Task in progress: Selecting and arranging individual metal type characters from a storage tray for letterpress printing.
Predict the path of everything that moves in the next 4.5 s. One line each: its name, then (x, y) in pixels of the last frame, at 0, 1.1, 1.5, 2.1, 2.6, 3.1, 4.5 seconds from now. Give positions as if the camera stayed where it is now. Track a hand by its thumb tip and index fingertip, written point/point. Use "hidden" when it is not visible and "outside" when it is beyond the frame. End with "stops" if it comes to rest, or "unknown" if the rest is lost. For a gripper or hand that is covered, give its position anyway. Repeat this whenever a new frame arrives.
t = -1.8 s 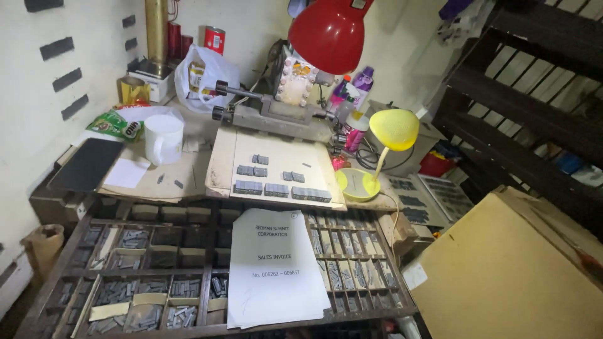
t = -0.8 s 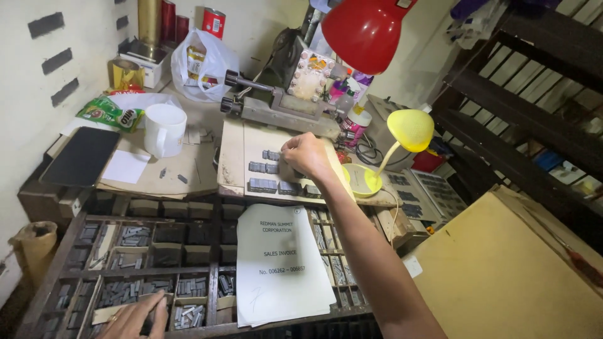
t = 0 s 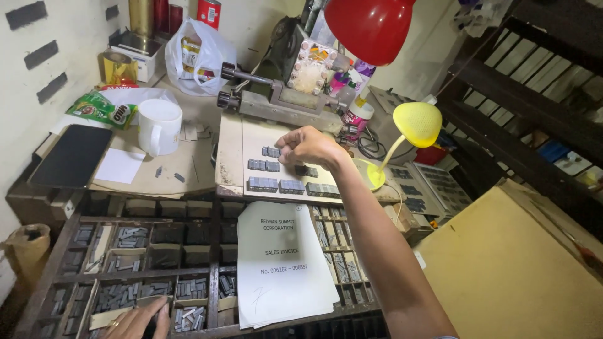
small metal type piece: hidden (321, 160) (308, 152) (283, 152) (284, 152) (284, 151) hidden
right hand: (282, 161)/(276, 149) (325, 168)/(323, 165) (315, 156)/(314, 160) (286, 155)/(290, 146) (287, 153)/(287, 148) (287, 153)/(284, 142) (293, 154)/(287, 143)

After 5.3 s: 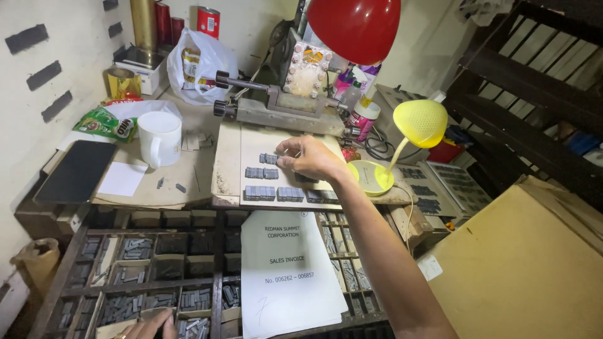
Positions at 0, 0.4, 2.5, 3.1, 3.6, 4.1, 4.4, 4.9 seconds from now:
small metal type piece: hidden hidden hidden hidden outside (320, 325) (311, 160) (275, 153)
left hand: (174, 319)/(174, 309) (172, 320)/(172, 309) (175, 317)/(176, 305) (174, 308)/(175, 301) (173, 309)/(175, 303) (174, 310)/(176, 302) (167, 309)/(171, 304) (178, 314)/(178, 305)

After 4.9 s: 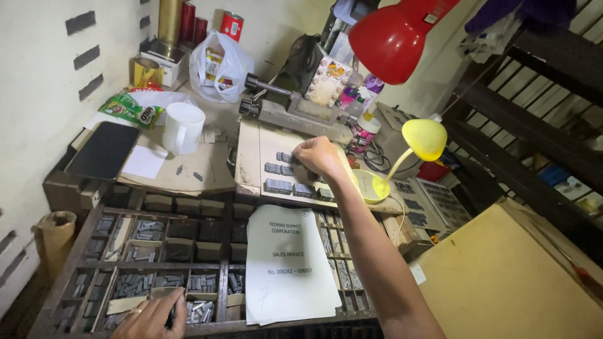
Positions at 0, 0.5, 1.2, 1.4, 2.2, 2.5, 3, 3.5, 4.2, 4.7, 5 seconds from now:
left hand: (185, 301)/(184, 292) (186, 301)/(185, 290) (267, 150)/(262, 158) (283, 135)/(270, 161) (281, 154)/(282, 146) (282, 161)/(289, 149) (282, 160)/(290, 152) (283, 163)/(288, 147) (232, 188)/(234, 163) outside outside
right hand: (299, 155)/(291, 160) (302, 166)/(299, 160) (303, 157)/(298, 159) (305, 162)/(298, 156) (298, 170)/(294, 158) (295, 169)/(292, 159) (293, 167)/(290, 158) (293, 165)/(289, 155) (315, 167)/(308, 153) (176, 311)/(168, 310) (111, 294)/(106, 293)

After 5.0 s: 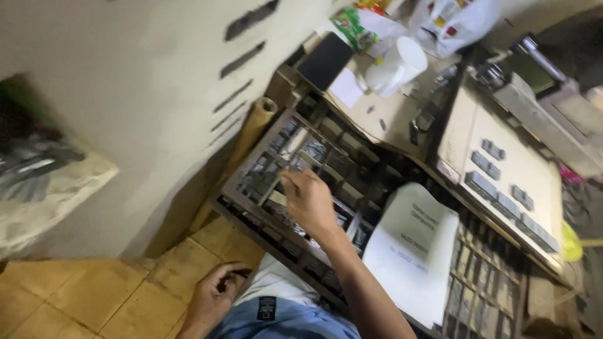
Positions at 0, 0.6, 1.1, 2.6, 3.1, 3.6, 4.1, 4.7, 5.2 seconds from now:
wooden compartmented type tray: (369, 218) (369, 218) (371, 222) (365, 244) (363, 232) (363, 232) (363, 232) (364, 229) (362, 207)
left hand: (233, 280)/(247, 269) (258, 235)/(252, 211) (296, 217)/(276, 199) (270, 263)/(265, 258) (254, 265)/(255, 257) (260, 265)/(260, 259) (257, 264)/(257, 257) (245, 223)/(232, 224) (218, 213)/(219, 220)
right hand: (285, 181)/(279, 178) (409, 284)/(403, 277) outside (383, 202)/(377, 199) (358, 132)/(358, 137) (357, 128)/(352, 137) (357, 133)/(356, 144) outside outside

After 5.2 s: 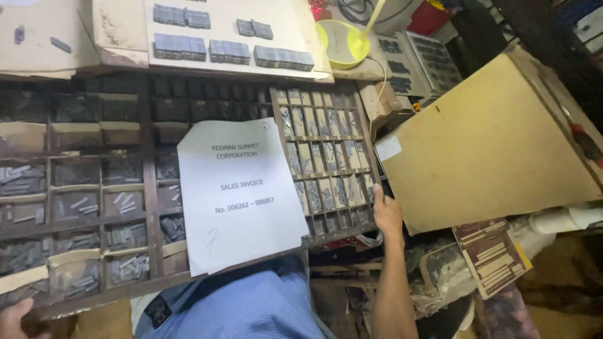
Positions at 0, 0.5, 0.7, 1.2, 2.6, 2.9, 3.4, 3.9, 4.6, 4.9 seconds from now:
wooden compartmented type tray: (171, 174) (179, 190) (165, 193) (164, 181) stops
small metal type piece: hidden hidden hidden hidden hidden hidden (47, 249) (53, 256) (86, 256) (63, 254)
left hand: (50, 308)/(64, 311) (38, 317)/(18, 336) (31, 316)/(1, 318) (67, 323)/(70, 320) (53, 329)/(63, 331) (43, 336)/outside (33, 265)/(8, 246) (49, 268)/(27, 254) (60, 260)/(59, 246) (70, 262)/(67, 251)
right hand: (378, 190)/(378, 216) (341, 170)/(349, 165) (208, 149)/(205, 146) (75, 120)/(78, 120) (65, 106)/(79, 101) (47, 160)/(57, 172) (55, 238)/(59, 251) (67, 251)/(67, 253) (102, 252)/(93, 255) (81, 224)/(78, 232)

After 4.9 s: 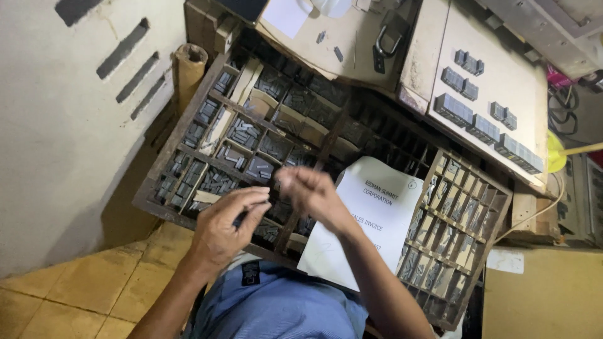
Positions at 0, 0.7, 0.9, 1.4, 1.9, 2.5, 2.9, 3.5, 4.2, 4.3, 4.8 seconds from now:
small metal type piece: (269, 198) (250, 195) (251, 192) (251, 193) (307, 226) (310, 239) (311, 240) hidden hidden hidden hidden
small metal type piece: hidden hidden hidden (298, 173) (314, 224) (310, 239) (311, 239) (307, 233) hidden hidden hidden
left hand: (269, 206)/(272, 197) (250, 196)/(253, 187) (248, 198)/(250, 189) (252, 200)/(253, 188) (296, 232)/(301, 221) (308, 239)/(311, 222) (306, 241)/(313, 229) (292, 250)/(298, 235) (241, 231)/(242, 222) (241, 232)/(242, 222) (232, 233)/(235, 219)
right hand: (285, 180)/(277, 183) (299, 87)/(296, 75) (296, 83)/(295, 87) (299, 172)/(296, 169) (317, 224)/(315, 217) (309, 235)/(301, 232) (309, 237)/(304, 237) (303, 248)/(298, 225) (278, 141)/(276, 145) (261, 116)/(260, 122) (244, 70)/(241, 72)

